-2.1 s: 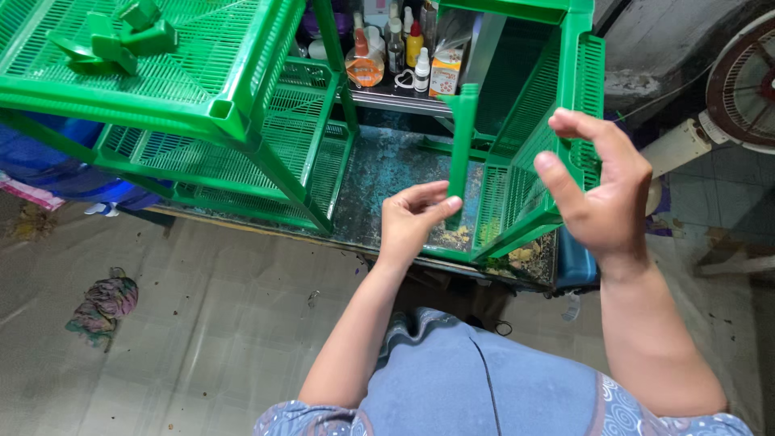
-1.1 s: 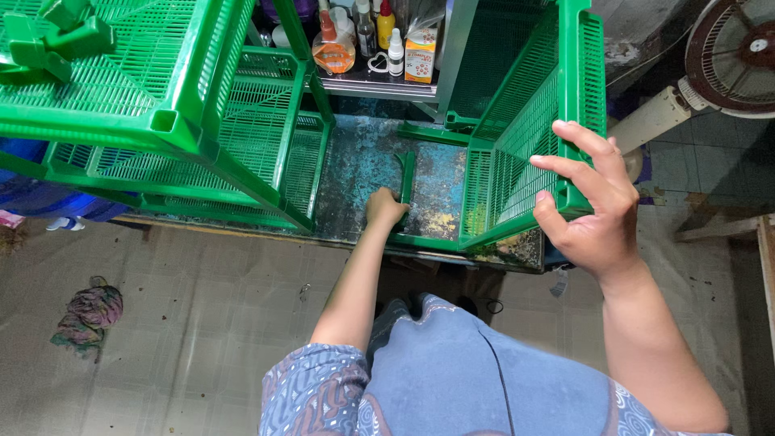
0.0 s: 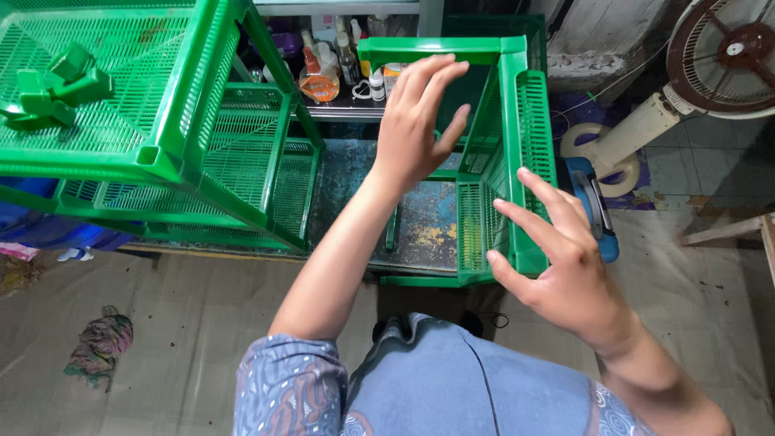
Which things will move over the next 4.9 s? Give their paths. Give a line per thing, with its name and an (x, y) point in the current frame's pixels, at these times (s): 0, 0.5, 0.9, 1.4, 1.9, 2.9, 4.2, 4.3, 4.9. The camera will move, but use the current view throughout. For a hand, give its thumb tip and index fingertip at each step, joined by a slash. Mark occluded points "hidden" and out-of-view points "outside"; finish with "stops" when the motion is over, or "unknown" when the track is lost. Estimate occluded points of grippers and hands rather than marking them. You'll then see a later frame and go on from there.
left hand: (462, 110)/(459, 67) (473, 90)/(484, 16) (470, 73)/(459, 52) (478, 77)/(459, 57) (491, 62)/(460, 50) (485, 60)/(459, 49) (476, 61)/(457, 48) (476, 60)/(457, 47) (467, 59)/(453, 59)
right hand: (491, 256)/(497, 203) (499, 97)/(530, 17) (489, 82)/(504, 50) (490, 79)/(503, 53) (492, 78)/(504, 56) (491, 85)/(504, 58) (503, 43)/(511, 57) stops

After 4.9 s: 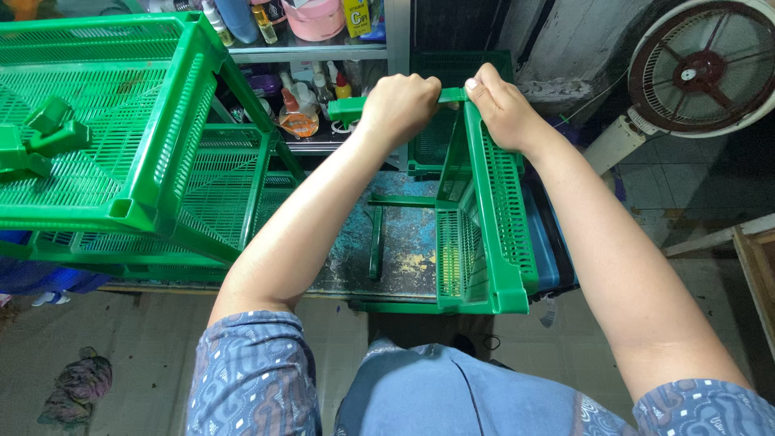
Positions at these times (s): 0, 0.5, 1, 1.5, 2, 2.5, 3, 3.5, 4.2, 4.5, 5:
green slotted plastic tray: (484, 206) (475, 202) (491, 205) (490, 199) (489, 207) (496, 206) (501, 210) (507, 213) (551, 239) (542, 256) (499, 253)
green plastic rack leg: (397, 103) (392, 90) (321, 106) (363, 146) (373, 221) (393, 244) (400, 244) (392, 251) stops
green plastic rack leg: (397, 306) (397, 306) (397, 306) (397, 306) (397, 306) (397, 306) (397, 306) (397, 306) (396, 309) (384, 297) (362, 285)
left hand: (437, 99)/(424, 100) (441, 96)/(422, 90) (361, 91)/(342, 92) (384, 128)/(380, 133) (399, 213)/(396, 195) (413, 255)/(426, 250) (412, 255)/(426, 252) (396, 248)/(405, 232) (379, 287)/(388, 280) (390, 296)/(383, 273) (372, 274)/(362, 251)
right hand: (469, 81)/(478, 95) (465, 78)/(475, 93) (506, 71)/(509, 86) (499, 73)/(504, 89) (504, 77)/(504, 89) (508, 77)/(511, 94) (524, 79)/(524, 98) (532, 82)/(529, 99) (654, 130)/(632, 134) (662, 165)/(637, 165) (597, 211)/(609, 197)

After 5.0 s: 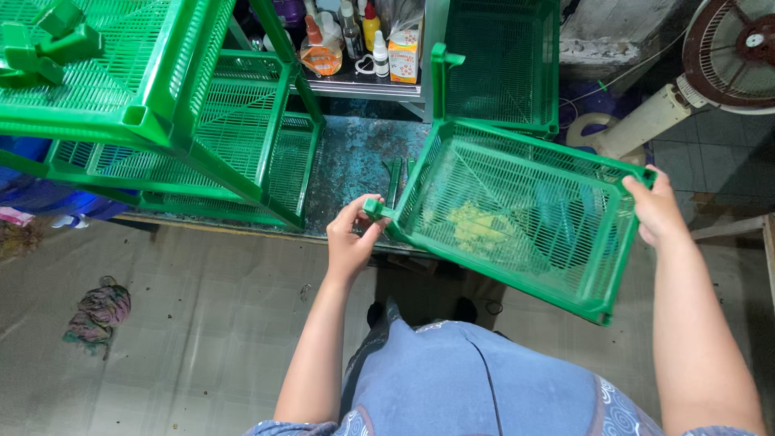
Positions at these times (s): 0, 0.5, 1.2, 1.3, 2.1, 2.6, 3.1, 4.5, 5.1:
green slotted plastic tray: (518, 212) (461, 164) (408, 126) (410, 119) (468, 107) (473, 97) (488, 97) (509, 109) (492, 103)
green plastic rack leg: (383, 218) (381, 193) (417, 175) (439, 176) (565, 199) (611, 201) (611, 209) (629, 215) (637, 214)
left hand: (385, 221)/(377, 196) (376, 193)/(368, 163) (423, 185)/(454, 152) (448, 191)/(481, 153) (468, 212)/(473, 159) (484, 212)/(495, 174) (497, 221)/(507, 166) (514, 231)/(522, 183) (511, 240)/(524, 195)
right hand: (628, 178)/(642, 165) (551, 189)/(572, 163) (526, 184)/(515, 141) (541, 202)/(523, 144) (622, 226)/(632, 197) (493, 221)/(531, 194) (500, 220)/(551, 207) (527, 236)/(574, 218) (529, 238)/(572, 218)

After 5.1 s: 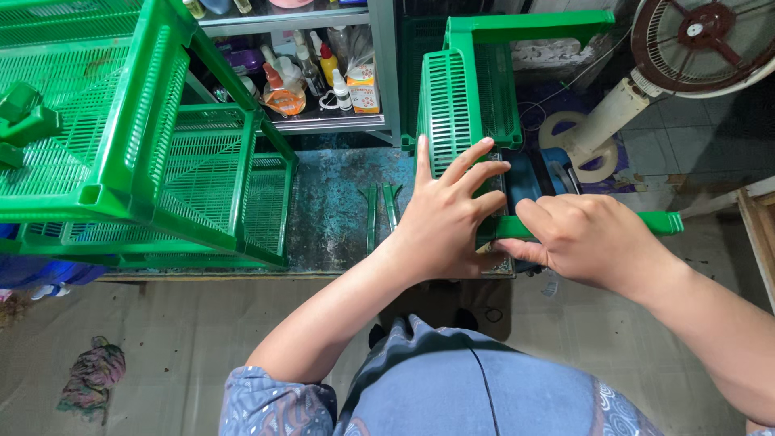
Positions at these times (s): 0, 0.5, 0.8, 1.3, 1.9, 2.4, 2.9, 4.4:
green slotted plastic tray: (451, 127) (454, 132) (459, 133) (459, 131) (464, 131) (460, 131) (443, 132) (376, 179)
green plastic rack leg: (587, 225) (585, 247) (591, 231) (600, 238) (605, 238) (613, 239) (636, 205) (514, 154)
left hand: (489, 254)/(494, 210) (483, 255)/(497, 214) (488, 260)/(503, 225) (495, 253)/(509, 220) (494, 255)/(509, 221) (495, 250)/(506, 218) (479, 231)/(473, 219) (351, 225)/(338, 188)
right hand: (505, 251)/(543, 227) (491, 259)/(533, 243) (508, 261)/(536, 232) (509, 260)/(546, 237) (508, 263)/(545, 236) (515, 257)/(558, 236) (647, 199)/(618, 174) (549, 196)/(544, 183)

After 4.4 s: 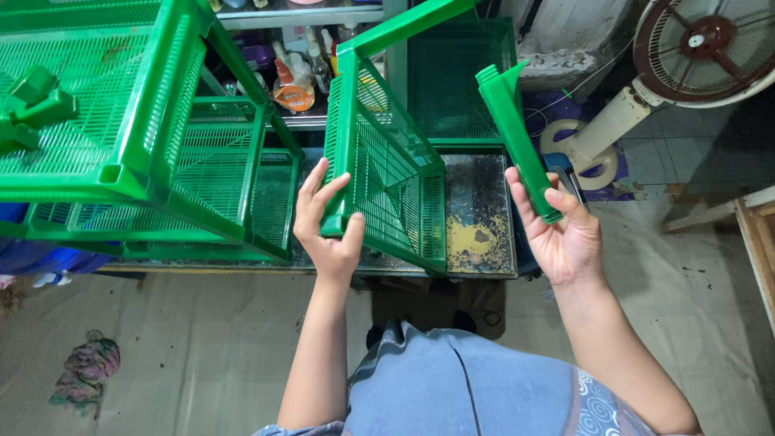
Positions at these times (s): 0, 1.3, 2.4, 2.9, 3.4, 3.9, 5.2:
green slotted plastic tray: (381, 170) (340, 186) (351, 183) (439, 194) (459, 190) (505, 154) (507, 148)
green plastic rack leg: (518, 145) (492, 198) hidden hidden hidden (405, 198) (405, 198)
green plastic rack leg: (418, 21) (418, 21) (418, 21) (418, 21) (418, 21) (418, 21) (478, 217)
left hand: (356, 214)/(345, 177) (263, 257)/(255, 254) (289, 243)/(282, 235) (350, 205)/(352, 190) (373, 164)/(377, 139) (388, 162)/(350, 96) (470, 245)/(456, 185)
right hand: (551, 192)/(547, 180) (494, 222)/(499, 214) (471, 205)/(470, 188) (535, 162)/(541, 120) (564, 170)/(571, 153) (628, 163)/(638, 168) (512, 223)/(539, 228)

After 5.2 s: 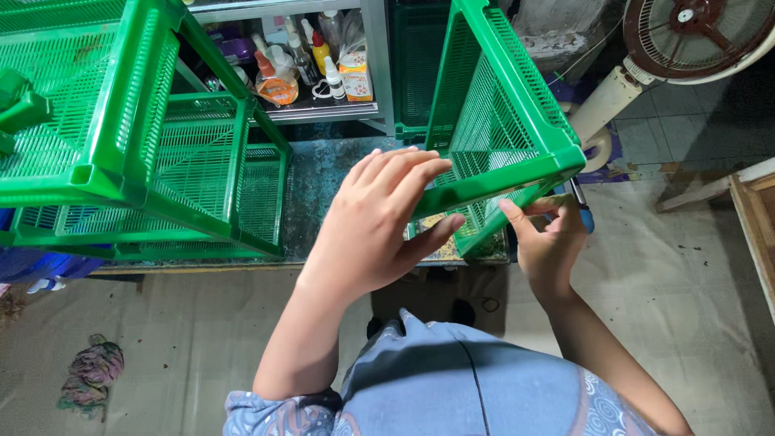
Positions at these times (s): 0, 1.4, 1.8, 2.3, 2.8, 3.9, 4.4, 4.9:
green slotted plastic tray: (496, 127) (460, 121) (455, 115) (447, 110) (446, 113) (426, 114) stops
green plastic rack leg: (466, 190) (383, 209) (380, 214) (367, 208) (373, 216) (367, 225) (361, 230) (360, 219)
left hand: (461, 222)/(444, 163) (477, 222)/(433, 206) (469, 226)/(427, 209) (446, 223)/(412, 206) (457, 225)/(423, 209) (443, 230)/(409, 222) (442, 226)/(405, 218) (433, 235)/(408, 210)
right hand: (505, 204)/(532, 206) (484, 189)/(460, 163) (482, 192)/(452, 166) (459, 192)/(441, 172) (430, 213)/(441, 176) (416, 222)/(437, 189) (410, 217)/(431, 188) (425, 217)/(432, 191)

